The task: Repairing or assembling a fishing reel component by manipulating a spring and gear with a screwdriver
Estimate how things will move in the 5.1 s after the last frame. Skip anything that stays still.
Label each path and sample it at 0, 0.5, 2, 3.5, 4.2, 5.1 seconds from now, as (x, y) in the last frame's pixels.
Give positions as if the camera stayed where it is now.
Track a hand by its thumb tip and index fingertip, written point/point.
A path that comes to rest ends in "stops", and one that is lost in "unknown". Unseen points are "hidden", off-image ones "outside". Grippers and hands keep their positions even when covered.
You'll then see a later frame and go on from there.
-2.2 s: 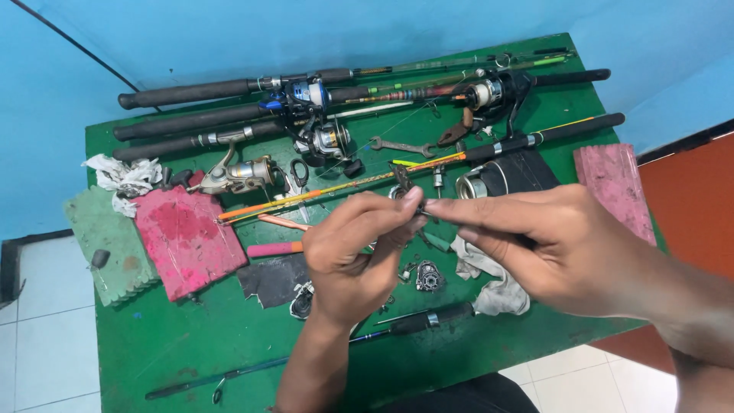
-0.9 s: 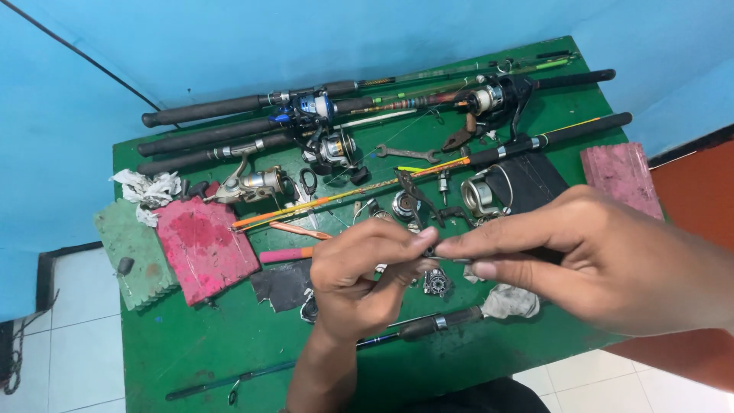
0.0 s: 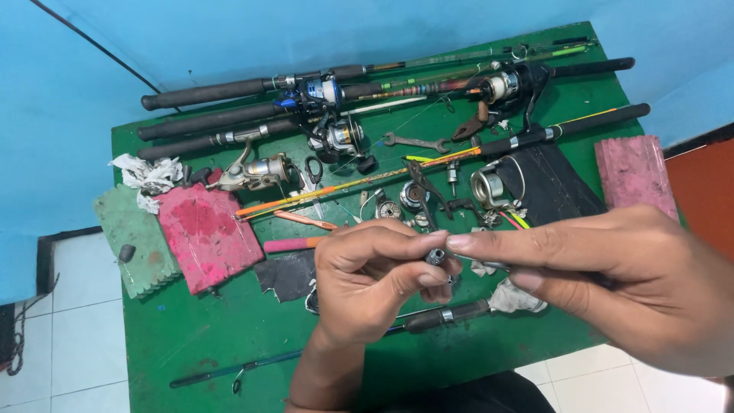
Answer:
small metal helical pinion gear: (436, 256) (434, 252) (421, 236) (424, 228) (420, 229) (424, 235)
screwdriver with translucent purple handle: (516, 267) (534, 271) (564, 231) hidden hidden hidden
left hand: (439, 269)/(438, 242) (453, 281)/(423, 235) (429, 251)/(401, 230) (432, 238)/(416, 221) (414, 237)/(411, 225) (425, 246)/(415, 231)
right hand: (518, 280)/(460, 239) (485, 305)/(458, 252) (522, 213)/(521, 236) (463, 249)/(447, 223) (448, 257)/(436, 231) (449, 260)/(440, 235)

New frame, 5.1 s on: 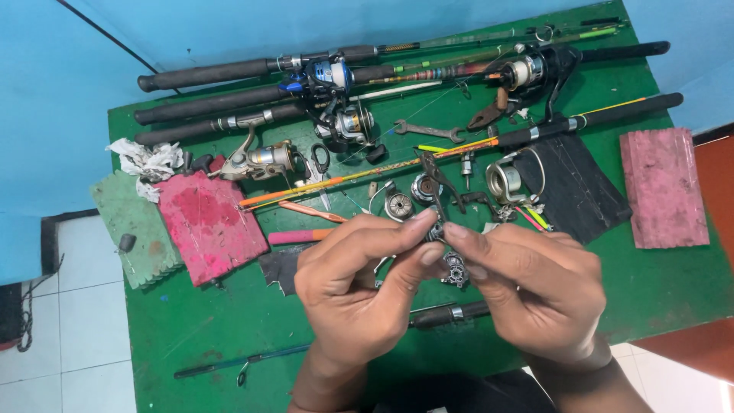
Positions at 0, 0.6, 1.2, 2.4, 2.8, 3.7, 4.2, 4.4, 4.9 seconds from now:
small metal helical pinion gear: (436, 232) (434, 236) (435, 230) hidden (452, 224) (451, 220) (363, 226) (348, 234) (353, 240)
screwdriver with translucent purple handle: hidden hidden hidden (527, 214) (526, 218) (504, 225) (446, 233) (447, 267) (443, 258)
left hand: (437, 245)/(427, 228) (439, 247)/(436, 229) (440, 245)/(431, 221) (446, 234)/(463, 211) (450, 232)/(440, 216) (443, 225)/(455, 190) (369, 235)/(367, 215) (351, 238)/(346, 229) (356, 243)/(350, 235)
right hand: (462, 258)/(453, 231) (467, 266)/(452, 237) (464, 254)/(459, 225) (469, 222)/(475, 191) (475, 228)/(476, 219) (458, 233)/(471, 226) (461, 228)/(456, 219) (450, 265)/(449, 252) (445, 255)/(449, 249)

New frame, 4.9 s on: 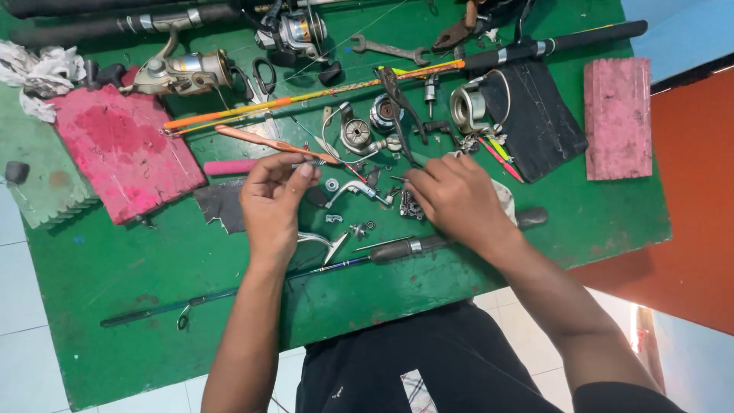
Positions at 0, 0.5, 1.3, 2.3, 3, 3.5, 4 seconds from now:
small metal helical pinion gear: (304, 165) (325, 173) (363, 138) (417, 106) (431, 130) (438, 136) (450, 138)
screwdriver with translucent purple handle: (407, 181) (458, 183) (458, 183) (458, 183) (458, 183) hidden hidden
small thin metal spring clip: hidden hidden (399, 159) (443, 103) (464, 123) (465, 137) (469, 133)
left hand: (308, 169)/(300, 160) (322, 188)/(314, 170) (343, 159)/(358, 145) (423, 132)/(409, 79) (433, 156)/(425, 112) (437, 159)/(433, 119) (446, 161)/(440, 122)
right hand: (407, 183)/(410, 177) (396, 185)/(389, 180) (401, 166)/(402, 150) (450, 106)/(458, 83) (480, 116)/(497, 78) (460, 142)/(490, 121) (463, 138)/(488, 131)

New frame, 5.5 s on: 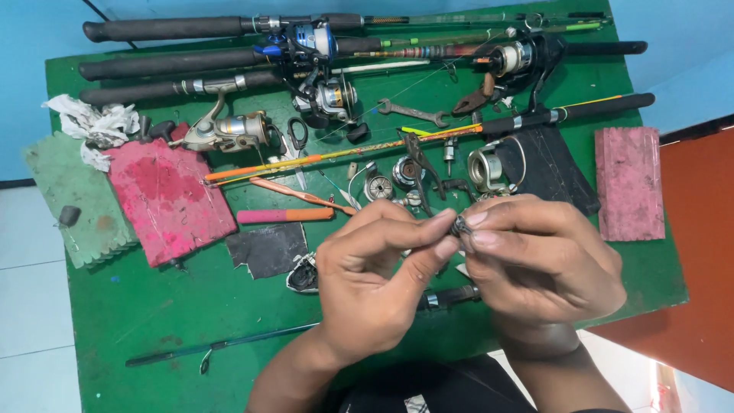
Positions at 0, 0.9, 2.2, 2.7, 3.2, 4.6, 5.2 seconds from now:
small metal helical pinion gear: (459, 226) (456, 234) (465, 234) (449, 234) (450, 230) (339, 222) (391, 202)
screwdriver with translucent purple handle: (472, 250) (472, 250) (472, 250) (472, 250) (472, 250) (472, 250) (459, 234)
small thin metal spring clip: hidden hidden hidden (491, 231) (466, 239) hidden hidden
left hand: (453, 244)/(448, 222) (446, 247)/(445, 224) (458, 249)/(450, 228) (443, 256)/(444, 226) (450, 254)/(443, 215) (336, 240)/(336, 202) (397, 213)/(387, 186)
right hand: (466, 251)/(484, 235) (464, 250)/(480, 244) (476, 235)/(486, 240) (497, 231)/(515, 220) (469, 245)/(490, 237) (473, 228)/(467, 220) (454, 235)/(455, 220)

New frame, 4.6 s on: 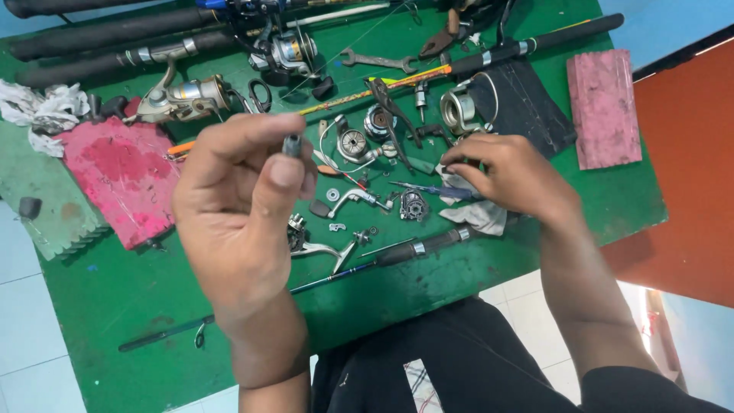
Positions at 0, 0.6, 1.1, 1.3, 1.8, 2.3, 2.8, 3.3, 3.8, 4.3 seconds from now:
small metal helical pinion gear: (291, 147) (349, 125) (378, 133) (392, 132) (412, 125) (403, 123) (400, 127) (397, 126) (388, 137) (383, 144)
screwdriver with translucent purple handle: (447, 192) (434, 175) (699, 170) outside (725, 138) (670, 151) (655, 149) (622, 190) (582, 204) (565, 198)
left hand: (288, 163)/(287, 128) (358, 138)/(342, 105) (367, 147)/(347, 110) (371, 140)/(363, 114) (404, 140)/(380, 92) (402, 143)/(366, 103) (394, 143)/(361, 111) (395, 155)/(357, 132) (375, 149)/(347, 144) (372, 151)/(337, 146)
right hand: (449, 169)/(442, 162) (431, 181)/(431, 166) (638, 357)/(701, 117) outside/(671, 212) (568, 154)/(656, 136) (527, 161)/(569, 147) (520, 157)/(570, 140) (486, 172)/(552, 159) (471, 195)/(523, 177) (470, 180)/(521, 172)

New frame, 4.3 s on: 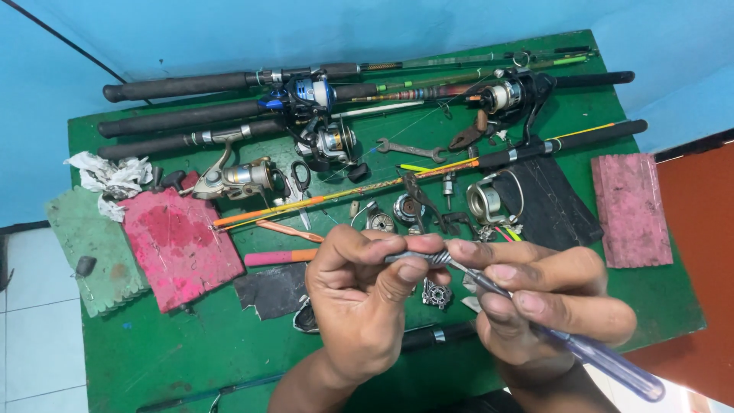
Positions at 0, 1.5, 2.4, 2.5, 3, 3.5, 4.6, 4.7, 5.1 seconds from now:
small metal helical pinion gear: (422, 258) (460, 243) (467, 250) (463, 243) (460, 238) (465, 249) (447, 233) stops
screwdriver with translucent purple handle: (559, 334) (608, 314) (617, 330) (600, 337) (609, 286) (615, 255) (615, 304) (607, 304) (569, 316)
left hand: (414, 264)/(386, 257) (469, 268)/(452, 211) (472, 270)/(458, 253) (465, 261)/(455, 247) (459, 251)/(456, 242) (463, 261)/(461, 250) (440, 253)/(449, 226) stops
right hand: (490, 297)/(529, 301) (532, 279)/(575, 281) (523, 277)/(584, 288) (502, 284)/(557, 289) (513, 264)/(559, 256) (528, 257)/(566, 242) (536, 283)/(579, 270) (521, 279)/(566, 267) (492, 286)/(538, 292)

